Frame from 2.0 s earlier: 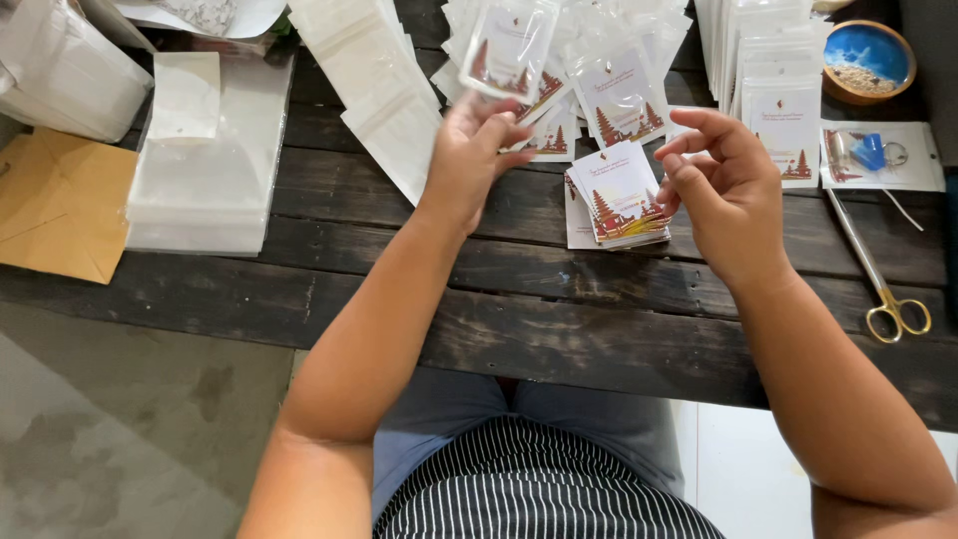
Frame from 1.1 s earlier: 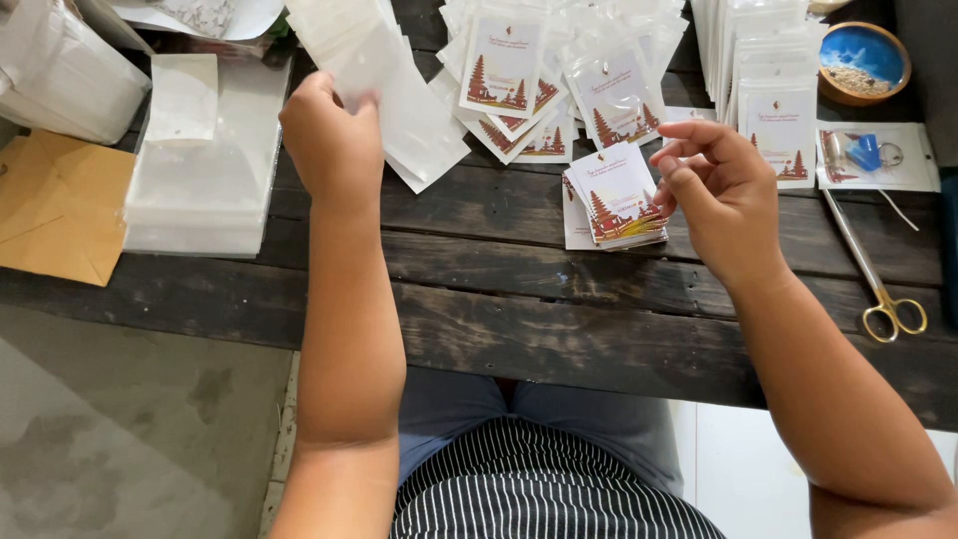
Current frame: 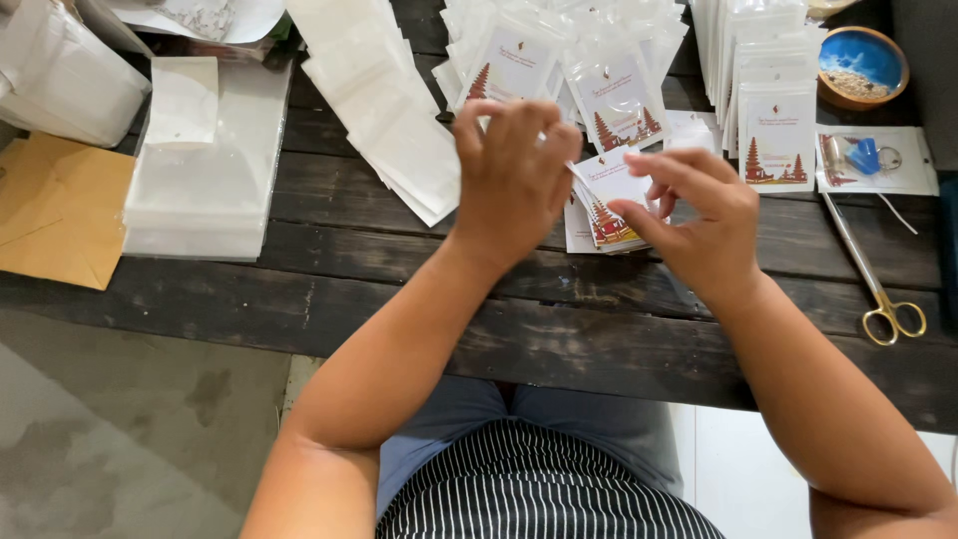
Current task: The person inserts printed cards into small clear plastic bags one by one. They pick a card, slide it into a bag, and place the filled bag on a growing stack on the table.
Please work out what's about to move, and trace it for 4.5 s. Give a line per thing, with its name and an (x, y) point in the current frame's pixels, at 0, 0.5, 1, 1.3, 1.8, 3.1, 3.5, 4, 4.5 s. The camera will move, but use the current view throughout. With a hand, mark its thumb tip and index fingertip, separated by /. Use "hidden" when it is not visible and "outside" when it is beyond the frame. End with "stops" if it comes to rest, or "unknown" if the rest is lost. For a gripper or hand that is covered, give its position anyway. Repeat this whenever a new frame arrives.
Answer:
small clear plastic zip bag: (596, 175) (606, 185) (612, 171) (616, 167) (607, 182) (596, 205) (601, 219) stops
left hand: (556, 152)/(570, 148) (591, 169)/(602, 158) (631, 199)/(597, 198) (622, 202)/(600, 202) (599, 202)/(580, 216) (604, 243)/(619, 146) (598, 254)/(628, 167) (602, 246)/(627, 172) (612, 253)/(629, 173)
right hand: (612, 206)/(628, 160) (612, 194)/(615, 186) (626, 187)/(633, 190) (618, 201)/(628, 202) (619, 196)/(628, 203) (627, 203)/(618, 205) (626, 226)/(611, 216) (610, 236)/(630, 232) (614, 235)/(636, 230)

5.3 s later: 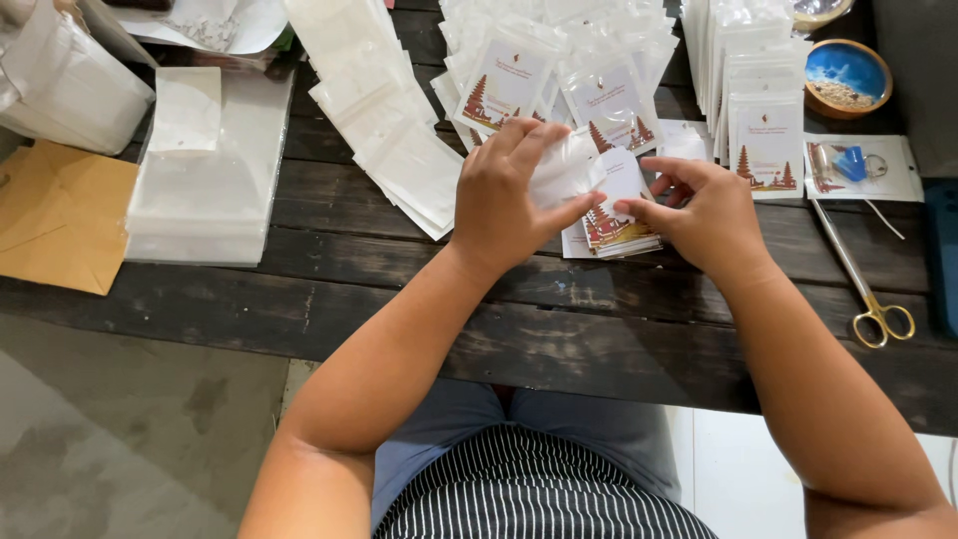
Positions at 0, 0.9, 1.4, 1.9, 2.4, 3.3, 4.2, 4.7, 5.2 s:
small clear plastic zip bag: (560, 172) (564, 170) (565, 170) (565, 170) (564, 171) (588, 205) (583, 192) (576, 182) (569, 178)
printed card with temple design: (617, 196) (624, 190) (624, 191) (612, 197) (614, 196) (664, 142) (636, 175) (636, 167) (677, 130)
left hand: (595, 198)/(566, 131) (597, 198)/(566, 133) (597, 198)/(567, 133) (596, 199)/(566, 135) (597, 200)/(567, 134) (623, 250)/(612, 177) (614, 220)/(595, 170) (609, 211)/(593, 160) (605, 207)/(578, 149)
right hand: (626, 211)/(645, 168) (642, 191)/(652, 166) (648, 184)/(650, 166) (629, 210)/(646, 176) (622, 215)/(646, 182) (646, 175)/(657, 164) (616, 215)/(634, 162) (626, 210)/(636, 173) (666, 174)/(721, 99)

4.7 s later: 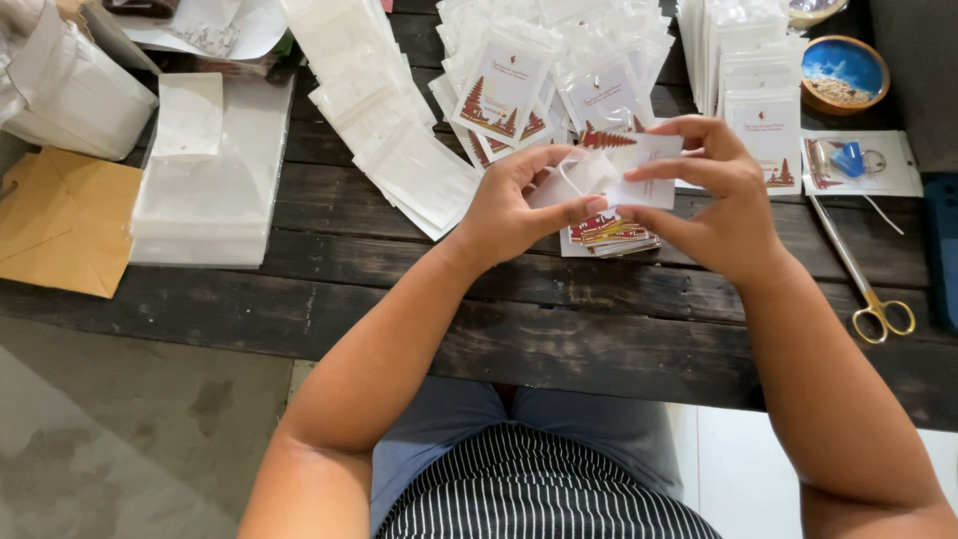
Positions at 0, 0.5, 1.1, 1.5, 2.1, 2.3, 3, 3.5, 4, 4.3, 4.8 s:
printed card with temple design: (632, 166) (671, 129) (645, 169) (640, 180) (638, 167) (642, 164) (637, 169) (627, 178) (615, 192) (615, 164) (602, 181)
left hand: (604, 210)/(589, 159) (601, 206)/(574, 149) (602, 217)/(578, 145) (596, 221)/(578, 146) (592, 222)/(580, 151) (592, 219)/(577, 150) (591, 217)/(577, 147) (597, 220)/(576, 141) (596, 233)/(589, 160) (597, 215)/(574, 133) (602, 225)/(585, 147)
right hand: (622, 209)/(632, 172) (662, 172)/(714, 98) (633, 210)/(648, 139) (621, 216)/(635, 191) (622, 207)/(637, 143) (620, 206)/(649, 125) (622, 202)/(641, 133) (620, 196)/(636, 155) (611, 216)/(614, 168) (659, 163)/(663, 131) (639, 180)/(641, 164)

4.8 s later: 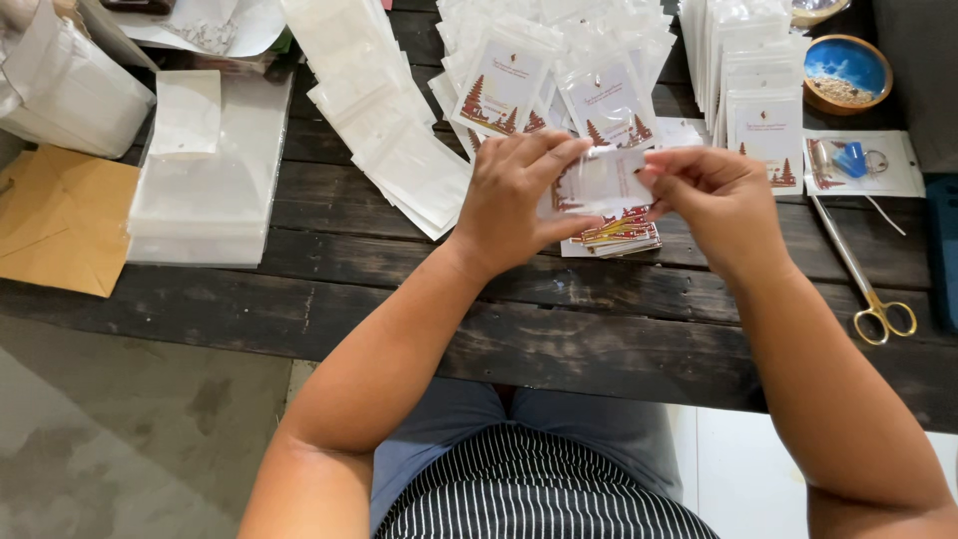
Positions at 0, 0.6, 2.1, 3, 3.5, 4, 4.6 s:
small clear plastic zip bag: (570, 183) (569, 174) (568, 181) (584, 195) (586, 170) (519, 91) (466, 81)
printed card with temple design: (603, 181) (593, 171) (568, 181) (573, 197) (568, 175) (520, 104) (475, 93)
left hand: (603, 225)/(586, 146) (601, 218)/(581, 130) (601, 224)/(590, 135) (612, 231)/(606, 155) (611, 214)/(580, 114) (497, 128)/(501, 107) (453, 111)/(429, 68)
right hand: (641, 179)/(643, 164) (639, 177)/(640, 156) (637, 187)/(618, 171) (621, 211)/(594, 196) (640, 183)/(626, 170) (672, 155)/(663, 141) (672, 157)/(661, 145)

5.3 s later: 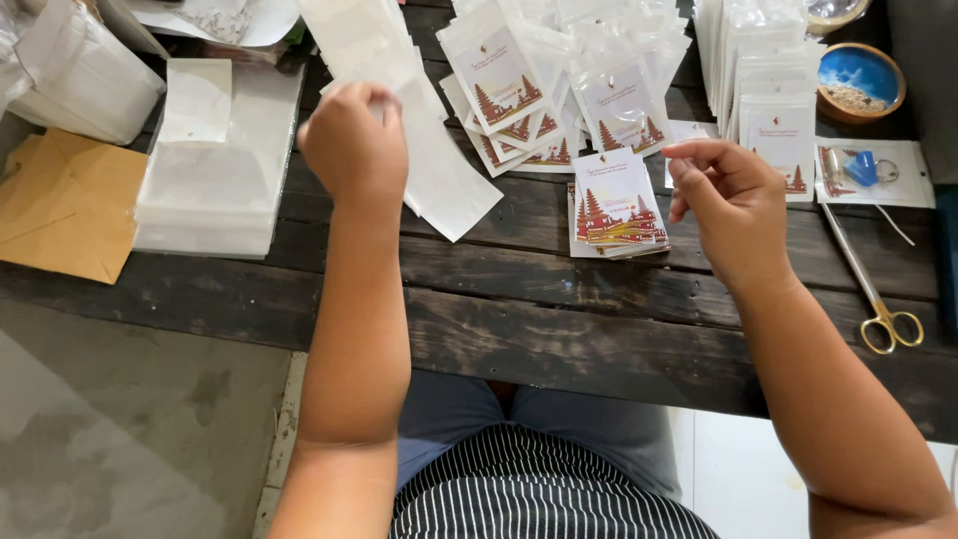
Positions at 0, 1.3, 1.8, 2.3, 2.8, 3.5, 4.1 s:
small clear plastic zip bag: (385, 82) (613, 200) (607, 181) (594, 184) (604, 192) (602, 215) (584, 180)
left hand: (386, 102)/(389, 102) (640, 224)/(596, 223) (607, 204)/(582, 226) (598, 219)/(577, 241) (631, 238)/(616, 132) (610, 251)/(630, 170) (610, 209)/(601, 130)
right hand: (677, 163)/(667, 158) (622, 210)/(635, 205) (614, 214)/(628, 211) (644, 197)/(651, 210) (629, 198)/(640, 191) (622, 239)/(619, 202) (619, 215)/(652, 168)

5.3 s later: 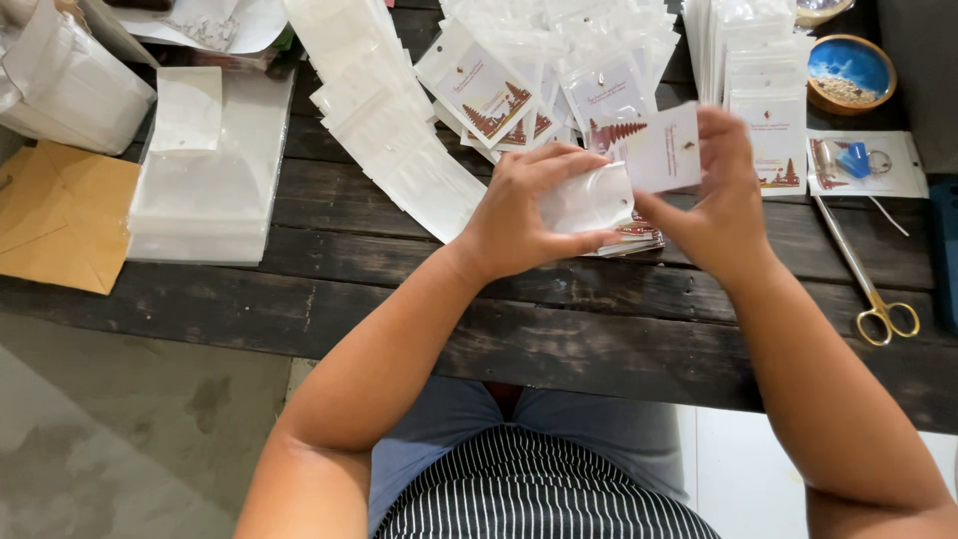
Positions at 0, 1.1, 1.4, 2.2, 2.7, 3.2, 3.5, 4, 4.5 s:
small clear plastic zip bag: (584, 199) (559, 166) (562, 167) (573, 189) (568, 180) stops
printed card with temple design: (647, 151) (647, 150) (651, 148) (621, 187) (619, 173) (610, 179) (603, 172) (586, 184) (578, 180)
left hand: (614, 245)/(607, 167) (592, 201)/(569, 126) (594, 202)/(572, 125) (591, 231)/(593, 149) (599, 222)/(588, 137) stops
right hand: (632, 194)/(685, 122) (640, 183)/(680, 103) (645, 183)/(675, 107) (621, 214)/(617, 171) (655, 180)/(675, 116) (652, 176)/(653, 137) (650, 174)/(651, 152) (639, 186)/(641, 166) (640, 191)/(631, 170)

